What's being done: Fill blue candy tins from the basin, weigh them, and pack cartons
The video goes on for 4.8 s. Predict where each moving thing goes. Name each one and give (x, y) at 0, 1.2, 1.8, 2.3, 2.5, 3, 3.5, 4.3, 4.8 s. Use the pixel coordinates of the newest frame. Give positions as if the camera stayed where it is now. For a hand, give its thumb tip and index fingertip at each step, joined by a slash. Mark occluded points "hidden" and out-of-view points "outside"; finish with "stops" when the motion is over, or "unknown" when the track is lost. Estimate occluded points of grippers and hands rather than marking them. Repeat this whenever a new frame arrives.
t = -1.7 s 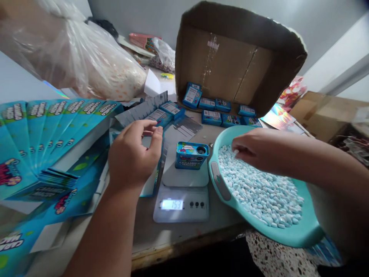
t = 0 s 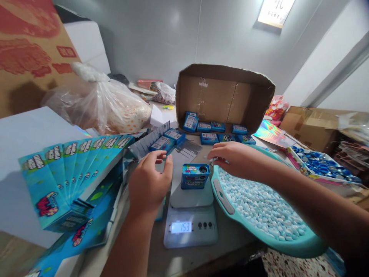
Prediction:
blue candy tin: (195, 176) (195, 176) (198, 172) (162, 147) (164, 150) (162, 156) (161, 158) (163, 156) (163, 156)
left hand: (170, 156)/(167, 154) (173, 158)/(172, 156) (207, 175)/(198, 162) (169, 153)/(164, 143) (171, 154)/(165, 144) (170, 158)/(162, 145) (167, 167)/(162, 155) (155, 129)/(145, 132) (181, 137)/(174, 127)
right hand: (217, 161)/(212, 165) (237, 183)/(236, 186) (237, 182)/(235, 186) (241, 184)/(232, 184) (241, 186)/(233, 185) (239, 186)/(232, 186) (240, 185)/(232, 185) (236, 180)/(230, 182) (249, 196)/(238, 183)

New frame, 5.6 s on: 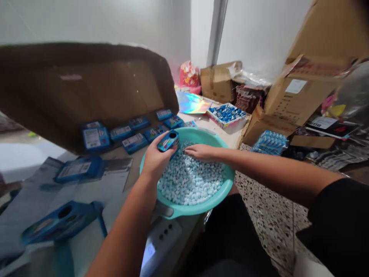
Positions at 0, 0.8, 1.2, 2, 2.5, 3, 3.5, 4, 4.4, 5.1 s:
blue candy tin: (168, 142) (175, 151) (171, 148) (185, 154) (185, 155) (185, 156) (184, 154) (177, 155) (175, 155) (172, 151)
handful of white and blue candies: hidden hidden (189, 161) (193, 130) (191, 135) (190, 133) hidden hidden hidden hidden
left hand: (177, 150)/(169, 134) (171, 159)/(171, 142) (170, 156)/(167, 147) (179, 163)/(185, 146) (178, 163)/(185, 146) (179, 164)/(185, 146) (178, 163)/(184, 146) (177, 158)/(180, 144) (179, 159)/(180, 145) (177, 155)/(174, 143)
right hand: (183, 155)/(182, 156) (164, 157)/(158, 170) (185, 149)/(179, 154) (194, 117)/(191, 118) (194, 121)/(191, 125) (193, 122)/(191, 128) (186, 123)/(181, 135) (173, 150)/(169, 144) (181, 145)/(179, 147) (187, 161)/(190, 160)

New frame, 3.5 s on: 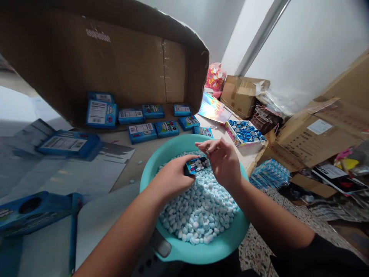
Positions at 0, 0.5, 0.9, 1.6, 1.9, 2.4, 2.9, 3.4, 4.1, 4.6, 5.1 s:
blue candy tin: (197, 165) (189, 164) (189, 163) (188, 157) (186, 158) (190, 159) (194, 165) (194, 166) (195, 164) (189, 159) (186, 160)
handful of white and blue candies: hidden hidden hidden hidden hidden (210, 161) (214, 145) (210, 149) (208, 157) hidden hidden
left hand: (191, 177)/(202, 158) (191, 171)/(198, 154) (193, 172)/(197, 155) (192, 167)/(191, 150) (190, 166)/(190, 150) (190, 169)/(194, 155) (193, 175)/(200, 158) (193, 175)/(202, 158) (194, 174)/(201, 158) (191, 168)/(193, 151) (190, 168)/(193, 153)
right hand: (221, 138)/(211, 151) (192, 162)/(189, 153) (201, 157)/(197, 159) (199, 176)/(201, 175) (185, 222)/(192, 197) (202, 167)/(209, 169) (216, 130)/(211, 136) (214, 135)/(211, 143) (217, 139)/(210, 147) (202, 143)/(201, 150) (197, 149)/(199, 155)

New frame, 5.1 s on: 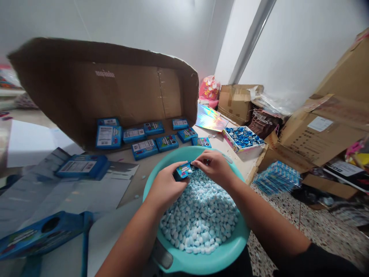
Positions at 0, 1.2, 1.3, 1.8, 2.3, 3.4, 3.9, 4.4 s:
blue candy tin: (184, 172) (186, 161) (177, 155) (94, 237) (116, 234) stops
left hand: (188, 179)/(190, 164) (190, 168)/(186, 155) (185, 161)/(173, 148) (100, 243)/(78, 214) outside outside outside outside
right hand: (192, 161)/(195, 166) (200, 157)/(196, 155) (197, 163)/(194, 161) (199, 210)/(188, 195) (196, 192)/(196, 191) (194, 187)/(195, 182) (198, 197)/(198, 192) (191, 188)/(192, 190)

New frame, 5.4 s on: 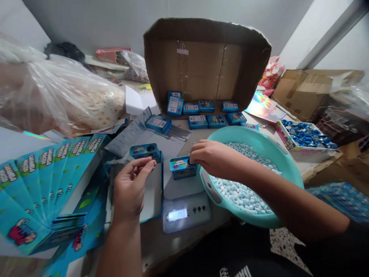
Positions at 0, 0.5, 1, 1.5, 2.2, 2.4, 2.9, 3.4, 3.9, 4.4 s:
blue candy tin: (183, 167) (183, 167) (183, 167) (183, 167) (183, 167) (183, 167) (192, 166) (190, 163) (143, 169) (182, 171)
left hand: (153, 162)/(149, 159) (151, 163)/(148, 159) (151, 164)/(147, 161) (151, 163)/(149, 160) (148, 163)/(146, 161) (152, 163)/(147, 160) (197, 168)/(198, 150) (203, 170)/(200, 152) (153, 176)/(159, 154) (196, 176)/(192, 149)
right hand: (199, 158)/(194, 167) (222, 154)/(213, 158) (202, 157)/(190, 154) (224, 171)/(222, 170) (194, 160)/(188, 161) (195, 157)/(185, 151) (220, 167)/(216, 158) (227, 167)/(219, 167) (225, 168)/(218, 166) (222, 167)/(218, 165)

